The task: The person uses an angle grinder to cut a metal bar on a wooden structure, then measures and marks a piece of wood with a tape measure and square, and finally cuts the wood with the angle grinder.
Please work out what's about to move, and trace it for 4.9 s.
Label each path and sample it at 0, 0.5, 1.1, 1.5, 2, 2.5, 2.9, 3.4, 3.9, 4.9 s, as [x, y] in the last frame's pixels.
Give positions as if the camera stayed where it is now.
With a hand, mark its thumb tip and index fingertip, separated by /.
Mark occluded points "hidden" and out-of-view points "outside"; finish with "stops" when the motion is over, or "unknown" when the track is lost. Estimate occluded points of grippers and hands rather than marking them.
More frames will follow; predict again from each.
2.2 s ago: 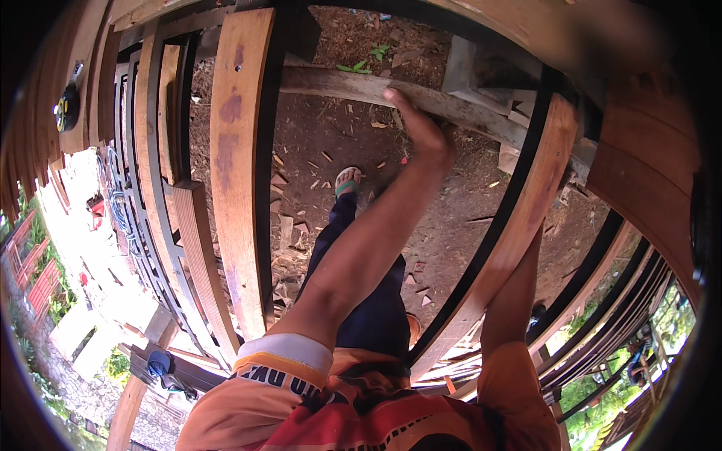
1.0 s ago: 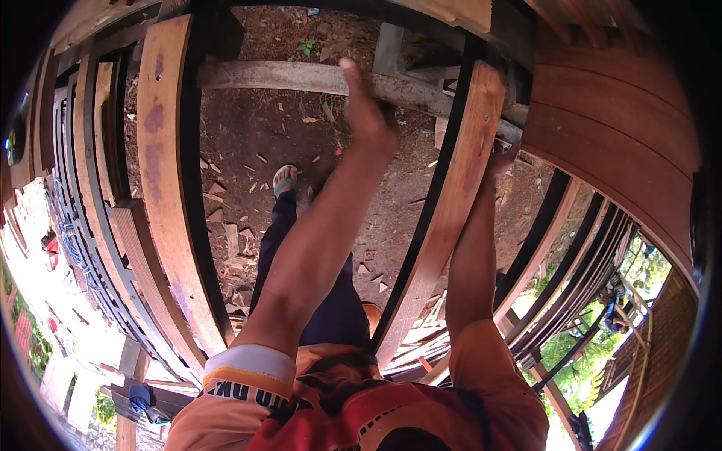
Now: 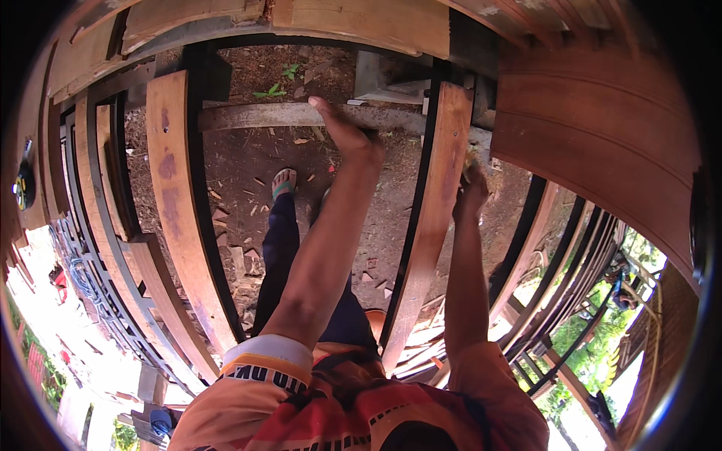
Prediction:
grey square metal tube: [352, 115] [349, 114] [344, 112] [347, 110] [338, 115] [346, 115] [329, 145] [233, 246] [201, 422] [160, 409]
orange cutting disc: [469, 165] [453, 145] [444, 119] [448, 113] [441, 121] [431, 171] [474, 253] [466, 247] [341, 332] [205, 434]
left hand: [305, 101]/[331, 93] [314, 97]/[347, 86] [325, 98]/[357, 87] [328, 95]/[356, 93] [323, 99]/[354, 91] [320, 98]/[350, 87] [349, 126]/[332, 125] [325, 262]/[290, 234] outside/[166, 417] [235, 402]/[240, 397]
right hand: [478, 170]/[469, 166] [464, 149]/[477, 117] [446, 118]/[456, 88] [450, 113]/[456, 84] [444, 121]/[451, 92] [443, 163]/[446, 137] [492, 253]/[504, 228] [486, 264]/[490, 241] [371, 371]/[355, 342] [268, 447]/[240, 426]

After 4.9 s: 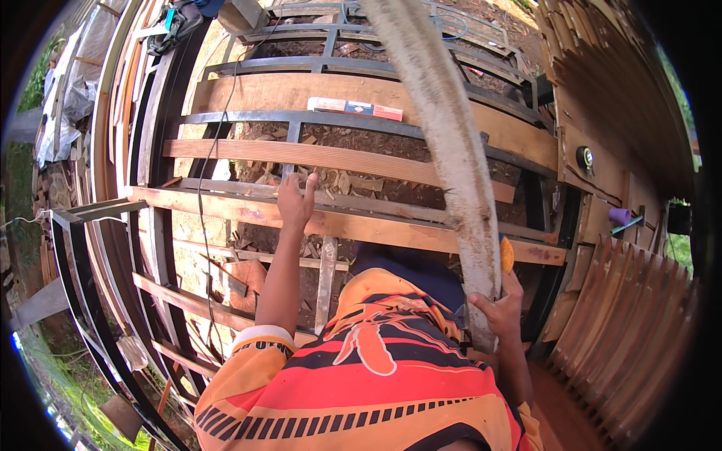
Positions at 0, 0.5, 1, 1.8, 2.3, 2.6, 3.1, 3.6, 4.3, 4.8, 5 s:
grey square metal tube: [453, 147] [682, 272] hidden outside [417, 19] [345, 33] [226, 92] [164, 134] [166, 155] [159, 152] [162, 160]
orange cutting disc: [507, 255] [693, 211] hidden outside [470, 4] outside [225, 10] [141, 117] [126, 102] [181, 8] [194, 5]
left hand: [315, 177]/[304, 180] [302, 181]/[286, 170] [312, 185]/[287, 174] [324, 203]/[296, 198] [324, 201]/[297, 201] [333, 209]/[308, 212] [307, 175]/[299, 193] [170, 166]/[142, 186] [182, 175]/[172, 190] stops
right hand: [469, 297]/[483, 275] [686, 259]/[691, 253] unknown

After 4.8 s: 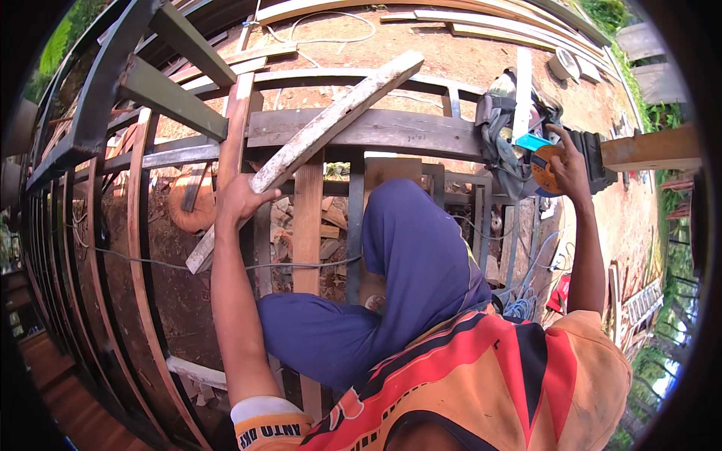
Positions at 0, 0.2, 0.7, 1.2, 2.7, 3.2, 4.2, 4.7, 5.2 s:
grey square metal tube: [307, 142] [294, 150] [288, 150] [276, 166] [290, 157] stops
orange cutting disc: [549, 168] [546, 171] [508, 187] [439, 214] [344, 226] [361, 238] [299, 139] [281, 127] [388, 201]
try square with turquoise handle: [523, 106] [523, 106] [523, 100] [424, 92] [298, 181] [302, 177] [311, 179] [320, 185] [247, 184]
left hand: [279, 196]/[259, 191] [275, 191]/[255, 183] [282, 190]/[256, 179] [242, 171]/[236, 169] [257, 151]/[251, 146] [259, 151]/[255, 148] [266, 148]/[258, 148] [268, 147]/[260, 146] [190, 208]/[190, 204]
right hand: [547, 150]/[547, 139] [531, 141]/[544, 134] [532, 138]/[544, 130] [433, 174]/[429, 172] [321, 198]/[324, 210] [336, 220]/[332, 205] [303, 150]/[311, 134] [296, 145]/[298, 133] [396, 224]/[383, 214]

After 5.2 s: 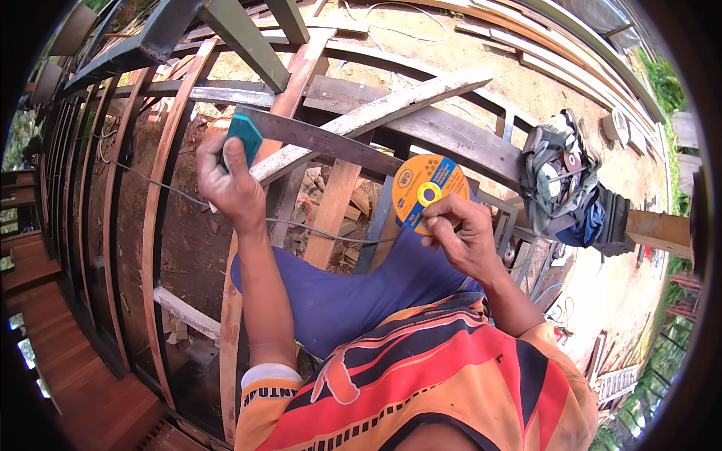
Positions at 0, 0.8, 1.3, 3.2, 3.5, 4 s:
grey square metal tube: [350, 124] [325, 131] [353, 140] [358, 142] [348, 146] [347, 146]
orange cutting disc: [430, 194] [476, 160] [386, 191] [378, 172] [404, 177] [357, 112]
try square with turquoise handle: [302, 135] [486, 124] [365, 158] [340, 134] [335, 128] [337, 123]
left hand: [239, 140]/[239, 137] [330, 162]/[303, 125] [324, 171]/[316, 143] [334, 188]/[347, 152] [337, 188]/[347, 153] [343, 187]/[353, 151]
right hand: [431, 218]/[422, 204] [477, 190]/[475, 170] [374, 212]/[370, 195] [356, 169]/[345, 174] [394, 192]/[399, 170] [364, 133]/[373, 90]

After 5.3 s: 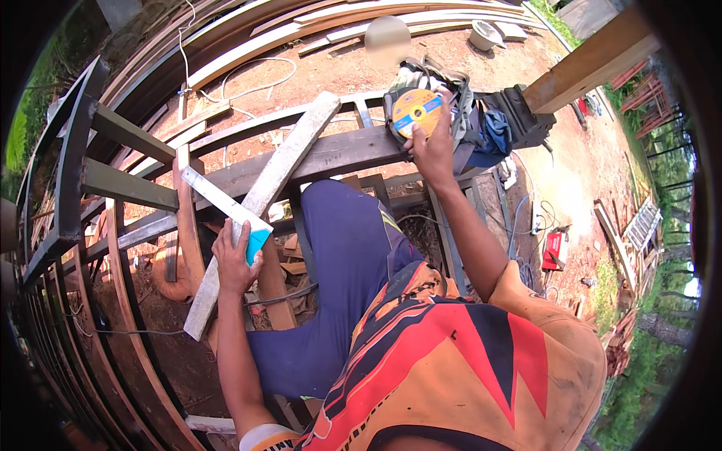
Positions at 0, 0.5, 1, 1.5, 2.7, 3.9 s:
grey square metal tube: [257, 201] [258, 207] [258, 207] [242, 229] [377, 295] [547, 166]
orange cutting disc: [417, 114] [446, 102] [446, 102] [446, 102] hidden hidden
try square with turquoise handle: [229, 205] [263, 181] [463, 100] [429, 102] hidden hidden
left hand: [257, 254]/[246, 222] [278, 244]/[274, 219] [275, 258]/[235, 214] [240, 274]/[227, 260] [377, 381]/[350, 372] [563, 178]/[552, 168]
right hand: [416, 128]/[443, 100] [341, 189]/[330, 183] [438, 111]/[431, 108] [445, 168]/[453, 154] [544, 396]/[538, 393] [559, 282]/[554, 284]

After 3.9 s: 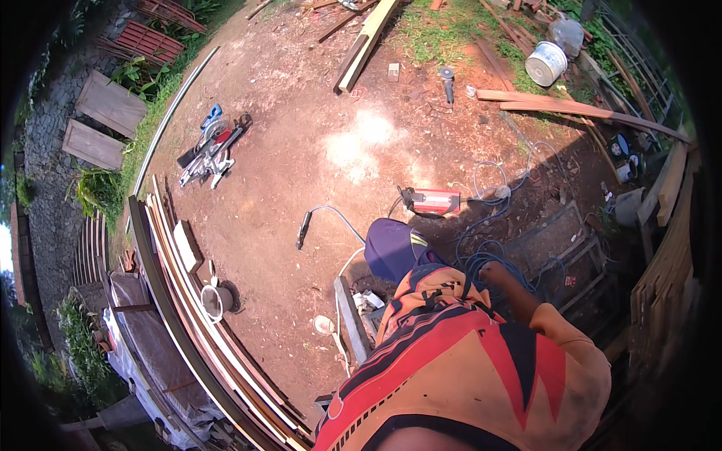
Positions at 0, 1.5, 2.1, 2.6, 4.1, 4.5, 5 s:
grey square metal tube: [353, 321] [395, 88] [420, 83] [425, 92] [420, 89] [426, 99] [425, 99]
angle grinder: [447, 82] [455, 89] [454, 93] [445, 100] [460, 97] [453, 101] [449, 99]
left hand: [375, 362]/[367, 364] [382, 89]/[375, 87] [397, 86]/[394, 80] [416, 89]/[418, 79] [414, 89]/[409, 73] [407, 99]/[403, 90] [407, 99]/[404, 91]
right hand: [477, 273]/[479, 272] [456, 98]/[469, 98] [445, 98]/[453, 100] [441, 110]/[448, 118] [456, 99]/[459, 103] [448, 105]/[454, 107] [444, 103]/[449, 103]

